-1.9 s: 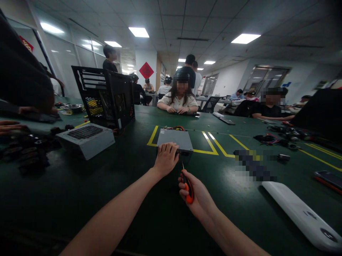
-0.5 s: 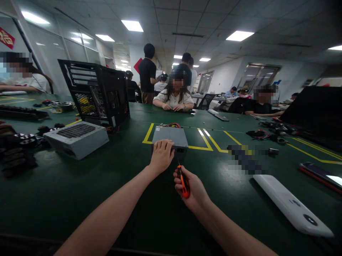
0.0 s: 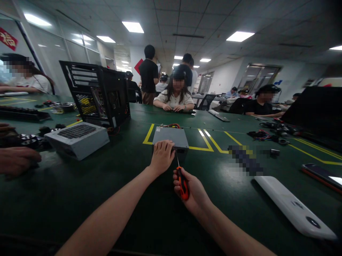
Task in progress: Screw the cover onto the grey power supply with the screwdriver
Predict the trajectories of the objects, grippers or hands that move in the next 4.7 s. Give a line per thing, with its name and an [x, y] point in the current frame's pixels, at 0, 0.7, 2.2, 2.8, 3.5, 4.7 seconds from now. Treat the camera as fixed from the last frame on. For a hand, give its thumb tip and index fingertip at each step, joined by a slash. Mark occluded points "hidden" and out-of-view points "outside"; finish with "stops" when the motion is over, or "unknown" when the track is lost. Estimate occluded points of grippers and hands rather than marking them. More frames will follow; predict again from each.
orange and black screwdriver: [182, 183] [181, 184] [182, 184] [179, 183] [181, 183] [206, 209]
left hand: [173, 151]/[175, 146] [172, 151]/[173, 146] [173, 151]/[173, 146] [173, 151]/[173, 146] [173, 151]/[173, 146] [180, 165]/[181, 166]
right hand: [180, 169]/[176, 171] [179, 169]/[177, 171] [180, 169]/[178, 172] [179, 170]/[172, 172] [180, 169]/[177, 171] [206, 195]/[202, 192]

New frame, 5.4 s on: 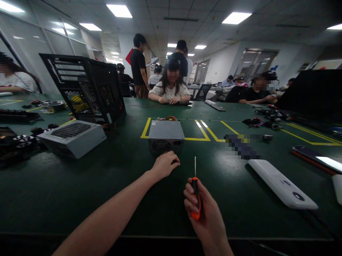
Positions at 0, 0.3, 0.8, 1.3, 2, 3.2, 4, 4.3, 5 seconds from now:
orange and black screwdriver: [195, 194] [185, 196] [182, 198] [182, 199] [193, 178] [190, 177] [189, 174] [188, 173] [191, 173]
small silver screw: hidden [177, 160] [177, 156] [175, 158] [183, 145] [181, 146] [182, 144] hidden hidden
left hand: [179, 164]/[179, 164] [179, 156]/[179, 156] [176, 154]/[178, 148] [175, 156]/[179, 149] [175, 150]/[179, 151] [175, 150]/[179, 152] [175, 152]/[179, 151] [173, 150]/[179, 145] [169, 149]/[174, 137]
right hand: [195, 180]/[191, 181] [185, 181]/[180, 182] [182, 184]/[173, 185] [182, 185]/[178, 193] [190, 164]/[190, 169] [187, 164]/[187, 169] [185, 160]/[186, 165] [185, 160]/[183, 165] [188, 160]/[186, 164]

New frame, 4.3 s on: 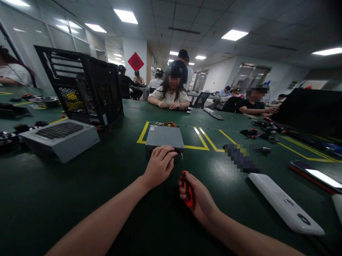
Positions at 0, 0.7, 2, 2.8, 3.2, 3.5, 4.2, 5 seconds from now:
left hand: [172, 160]/[178, 154] [168, 158]/[174, 145] stops

